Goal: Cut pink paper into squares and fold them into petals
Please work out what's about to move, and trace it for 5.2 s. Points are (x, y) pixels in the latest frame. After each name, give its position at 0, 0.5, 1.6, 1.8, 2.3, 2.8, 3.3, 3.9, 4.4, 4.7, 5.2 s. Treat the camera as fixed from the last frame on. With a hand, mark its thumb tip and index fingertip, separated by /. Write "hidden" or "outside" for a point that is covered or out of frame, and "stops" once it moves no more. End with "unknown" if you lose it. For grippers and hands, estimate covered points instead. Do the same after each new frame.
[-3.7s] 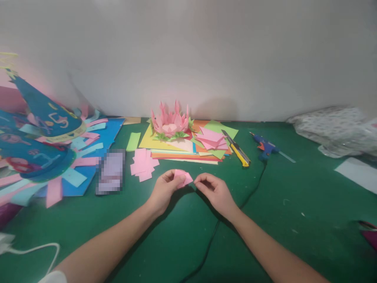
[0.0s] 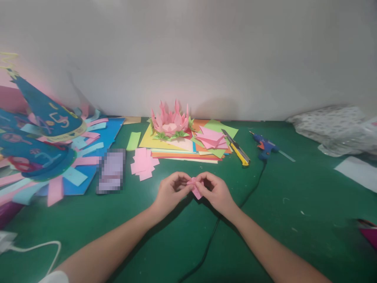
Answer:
small folded pink paper: (196, 188) (198, 189) (198, 190) (197, 191) (194, 185) (194, 188) (188, 179) (190, 180) stops
left hand: (195, 185)/(191, 182) (196, 184)/(191, 181) (196, 186)/(191, 181) (194, 186)/(189, 180) (192, 182)/(189, 174) (197, 186)/(199, 189) (191, 178)/(192, 181) (192, 178)/(194, 181) (193, 180)/(193, 183) (194, 181)/(193, 184) (196, 183)/(193, 185)
right hand: (196, 182)/(197, 185) (198, 184)/(199, 186) (196, 187)/(199, 185) (195, 187)/(199, 184) (195, 184)/(197, 174) (195, 183)/(201, 176) (196, 184)/(191, 184) (195, 184)/(193, 184) (197, 184)/(196, 186) stops

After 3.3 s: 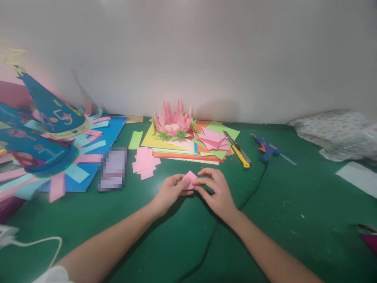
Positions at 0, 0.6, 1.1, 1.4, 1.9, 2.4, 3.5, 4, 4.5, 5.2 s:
small folded pink paper: (190, 179) (191, 180) (192, 180) (193, 181) (193, 182) (193, 184) stops
left hand: (193, 178)/(194, 181) (194, 179)/(195, 181) (195, 180)/(194, 183) (196, 181)/(194, 185) (198, 184)/(194, 186) (199, 186)/(192, 186) (193, 184)/(191, 178) (192, 182)/(189, 176) (192, 183)/(189, 176) (192, 183)/(186, 178)
right hand: (197, 184)/(193, 184) (197, 184)/(194, 184) (198, 184)/(197, 186) (198, 184)/(199, 187) (198, 184)/(200, 186) (197, 184)/(201, 184) (192, 201)/(193, 185) (194, 196)/(191, 185) stops

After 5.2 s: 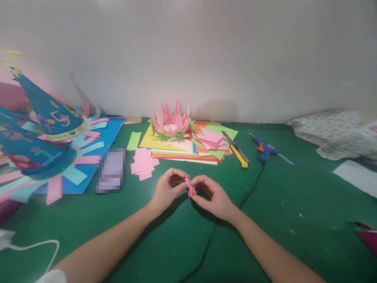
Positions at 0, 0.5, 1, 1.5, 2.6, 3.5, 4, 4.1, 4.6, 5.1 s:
left hand: (190, 183)/(184, 178) (190, 182)/(186, 176) (192, 185)/(189, 178) (194, 188)/(192, 181) (194, 189)/(190, 184) (194, 188)/(194, 184) (193, 184)/(191, 185) (193, 185)/(192, 186) (193, 182)/(190, 185) (188, 180)/(187, 183)
right hand: (193, 195)/(190, 184) (196, 190)/(192, 184) (197, 187)/(195, 187) (197, 184)/(194, 175) (196, 185)/(195, 183) (194, 185)/(197, 187) (192, 186)/(196, 191) (191, 187)/(196, 191) (192, 187)/(197, 190) (194, 184)/(196, 188)

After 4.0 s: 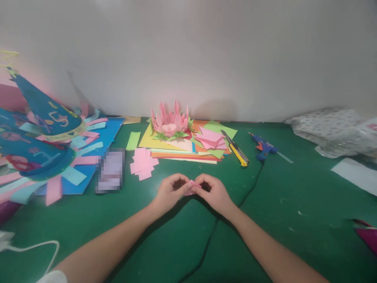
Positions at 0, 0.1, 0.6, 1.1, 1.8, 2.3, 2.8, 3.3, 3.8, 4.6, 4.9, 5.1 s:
small folded pink paper: (191, 187) (191, 188) (191, 188) (190, 188) (190, 182) (189, 180) (192, 185) (190, 178) (189, 179) (190, 182) stops
left hand: (192, 183)/(190, 185) (192, 184)/(191, 185) (192, 181)/(189, 185) (188, 180)/(186, 182) (195, 184)/(189, 180) (193, 182)/(184, 176) (195, 184)/(188, 186) (190, 178)/(184, 176) (189, 177)/(188, 175) (190, 182)/(190, 178) (192, 183)/(192, 180) (191, 184)/(194, 181)
right hand: (191, 186)/(196, 190) (191, 186)/(196, 190) (192, 186)/(197, 189) (193, 183)/(195, 187) (195, 181)/(199, 187) (193, 184)/(196, 191) (194, 188)/(202, 197) (197, 179)/(197, 185) (196, 183)/(190, 182) (192, 189)/(191, 188) (193, 185)/(193, 187) (194, 184)/(196, 186)

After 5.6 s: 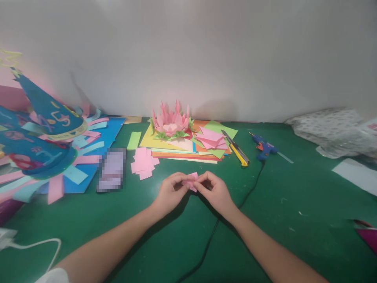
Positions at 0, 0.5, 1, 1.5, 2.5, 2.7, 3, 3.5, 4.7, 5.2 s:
small folded pink paper: (191, 182) (192, 182) (192, 184) (192, 185) (192, 190) (191, 189) (193, 185) (193, 181) (191, 185) (190, 186)
left hand: (192, 184)/(196, 180) (194, 185)/(195, 182) (195, 186)/(194, 180) (195, 188)/(195, 180) (191, 194)/(191, 178) (192, 193)/(191, 176) (193, 186)/(184, 169) (197, 185)/(192, 183) (195, 189)/(191, 180) (196, 184)/(191, 180)
right hand: (194, 182)/(197, 185) (194, 182)/(198, 186) (193, 183)/(202, 181) (195, 182)/(202, 182) (196, 190)/(191, 181) (196, 189)/(190, 182) (194, 190)/(190, 177) (195, 185)/(196, 174) (194, 182)/(196, 182) (194, 183)/(195, 185)

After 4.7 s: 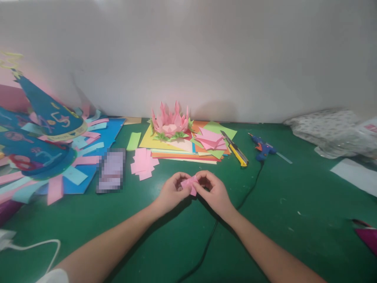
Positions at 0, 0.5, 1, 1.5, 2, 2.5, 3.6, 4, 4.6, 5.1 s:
left hand: (194, 189)/(190, 180) (196, 184)/(191, 181) (196, 187)/(189, 178) (195, 188)/(190, 178) (195, 186)/(189, 178) (195, 185)/(186, 176) (193, 191)/(189, 179) (194, 188)/(186, 176) (193, 187)/(186, 176) (193, 184)/(182, 173)
right hand: (194, 182)/(196, 182) (194, 183)/(194, 185) (195, 186)/(193, 187) (197, 187)/(194, 192) (198, 187)/(192, 190) (195, 184)/(198, 182) (194, 186)/(197, 190) (198, 181)/(197, 184) (195, 183)/(194, 185) (195, 184)/(191, 186)

